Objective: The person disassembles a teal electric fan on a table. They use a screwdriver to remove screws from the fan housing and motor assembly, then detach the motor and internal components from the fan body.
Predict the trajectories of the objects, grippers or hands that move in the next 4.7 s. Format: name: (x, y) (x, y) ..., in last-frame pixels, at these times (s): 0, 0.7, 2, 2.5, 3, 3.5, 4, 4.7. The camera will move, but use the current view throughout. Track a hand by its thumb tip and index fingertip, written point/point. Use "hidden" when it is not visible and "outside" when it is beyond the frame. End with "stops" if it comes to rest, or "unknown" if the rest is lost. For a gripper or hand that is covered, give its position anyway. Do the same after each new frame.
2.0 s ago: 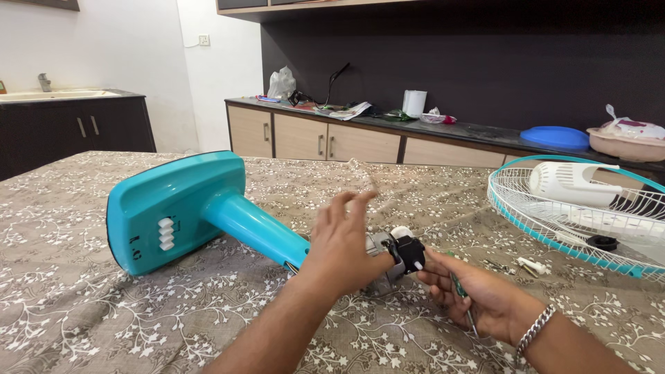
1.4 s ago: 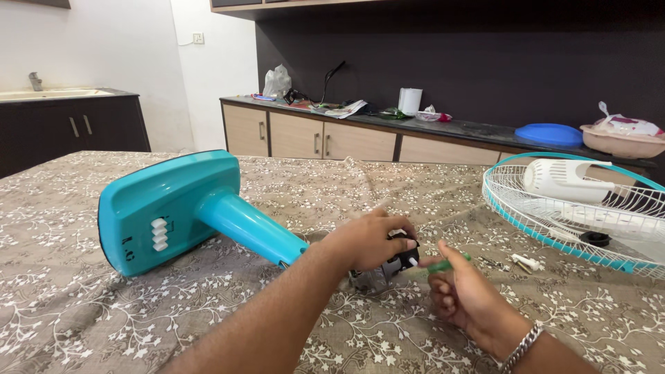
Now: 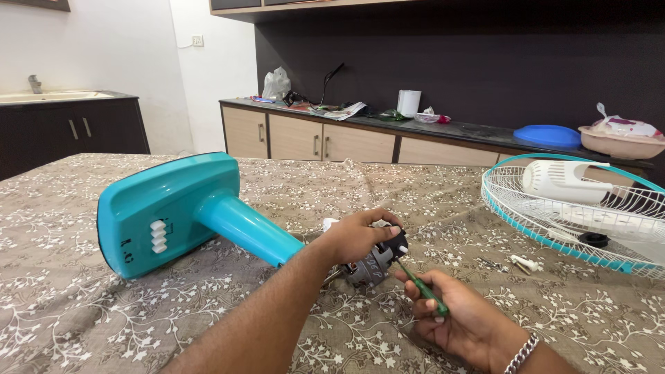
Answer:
green-handled screwdriver: (423, 288) (426, 289) (409, 271) (408, 268) (419, 276) (428, 285) (425, 290) (436, 287)
right hand: (424, 277)/(400, 279) (424, 278)/(404, 276) (405, 269)/(407, 286) (406, 267)/(401, 282) (409, 266)/(403, 283) (404, 264)/(409, 265) (404, 269)/(398, 276) (432, 262)/(403, 274)

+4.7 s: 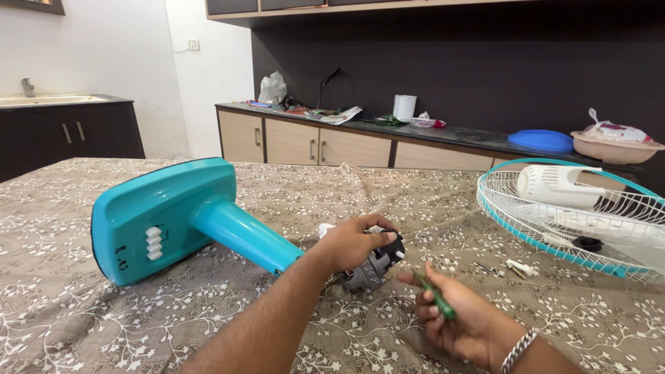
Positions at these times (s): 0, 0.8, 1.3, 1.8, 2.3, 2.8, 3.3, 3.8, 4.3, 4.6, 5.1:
green-handled screwdriver: (432, 293) (423, 286) (421, 287) (416, 294) (409, 277) (424, 290) (404, 270) (423, 286) (421, 289) (421, 291) (406, 268)
right hand: (428, 268)/(399, 280) (419, 270)/(404, 279) (415, 269)/(400, 279) (409, 275)/(394, 289) (406, 273)/(395, 283) (415, 272)/(406, 274) (407, 276)/(413, 274) (417, 272)/(405, 283) (414, 270)/(409, 283) (413, 273)/(409, 284) (407, 271)/(413, 267)

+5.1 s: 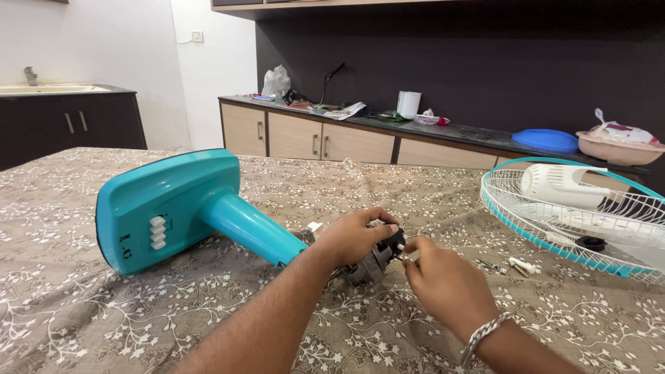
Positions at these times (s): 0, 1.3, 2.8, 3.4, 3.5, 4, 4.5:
green-handled screwdriver: (409, 262) (418, 271) (416, 264) (414, 266) (414, 266) (416, 262) (422, 255)
right hand: (411, 265)/(417, 261) (409, 252)/(401, 279) (405, 262)/(417, 281) (404, 266)/(416, 282) (407, 266)/(418, 281) (398, 271)/(418, 265) (395, 262)/(400, 267)

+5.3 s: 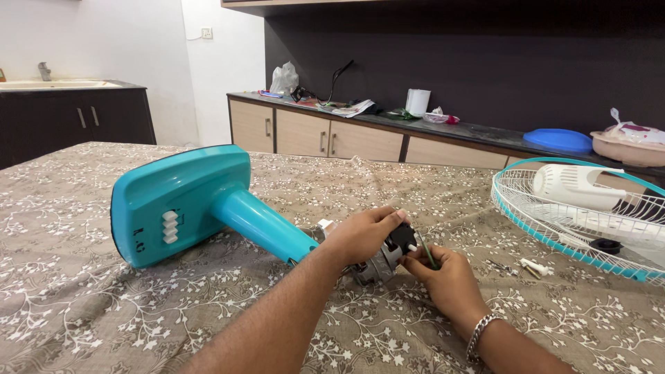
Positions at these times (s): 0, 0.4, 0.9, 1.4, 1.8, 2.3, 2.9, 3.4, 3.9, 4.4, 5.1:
green-handled screwdriver: (431, 259) (436, 258) (447, 247) (466, 264) (462, 232) (474, 239) (457, 263) (454, 289) (436, 293) stops
grey metal fan motor with black gearbox: (382, 257) (384, 258) (385, 261) (391, 268) (397, 264) (397, 268) (399, 269) (397, 266) (399, 258) stops
left hand: (402, 216)/(402, 221) (396, 225)/(405, 225) (410, 238)/(414, 233) (420, 242)/(412, 238) (423, 275)/(426, 248) (430, 267)/(419, 256) (437, 269)/(422, 240) (438, 254)/(428, 245) (431, 233)/(418, 229) stops
right hand: (405, 261)/(408, 268) (409, 260)/(412, 267) (433, 251)/(423, 249) (457, 243)/(449, 249) (458, 234)/(466, 231) (481, 228)/(478, 235) (469, 262)/(465, 269) (459, 274)/(445, 292) (439, 282)/(425, 293) (435, 282)/(426, 290) (431, 280)/(414, 289)

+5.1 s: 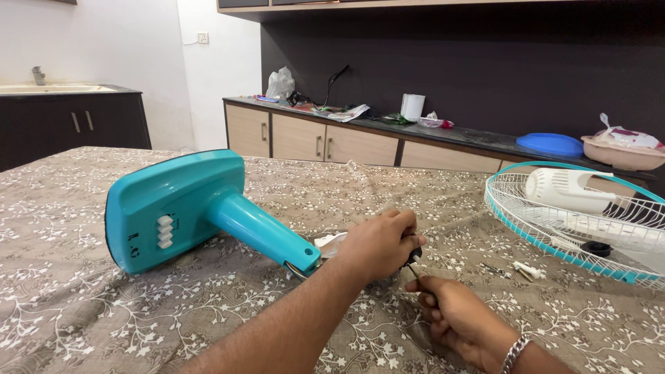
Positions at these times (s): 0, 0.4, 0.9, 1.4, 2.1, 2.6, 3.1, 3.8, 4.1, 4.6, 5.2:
green-handled screwdriver: (426, 293) (418, 278) (416, 276) (420, 287) (426, 299) (424, 294) (430, 294) (425, 292) (427, 296) (425, 296) (420, 275)
left hand: (425, 237)/(408, 233) (426, 238)/(406, 235) (424, 241)/(405, 238) (426, 250)/(407, 251) (415, 237)/(401, 241) stops
right hand: (425, 282)/(408, 292) (419, 278)/(409, 287) (418, 276)/(410, 282) (422, 277)/(410, 295) (421, 273)/(404, 284) (422, 278)/(406, 293) (426, 276)/(408, 282) (418, 276)/(409, 281) (415, 274)/(404, 280) (418, 275)/(405, 289) (416, 277)/(420, 280)

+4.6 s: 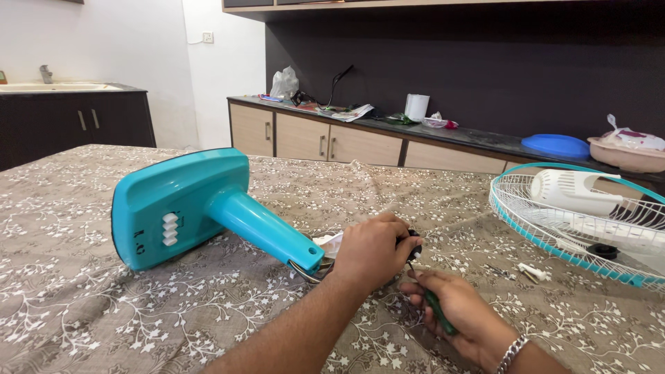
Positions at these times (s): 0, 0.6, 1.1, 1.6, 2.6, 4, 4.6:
green-handled screwdriver: (429, 296) (424, 275) (435, 294) (432, 294) (423, 271) (434, 295) (432, 297)
right hand: (422, 276)/(409, 289) (420, 277)/(424, 280) (423, 272)/(416, 283) (423, 274)/(406, 280) (419, 276)/(426, 284) (421, 271)/(408, 280) (420, 275)/(408, 283)

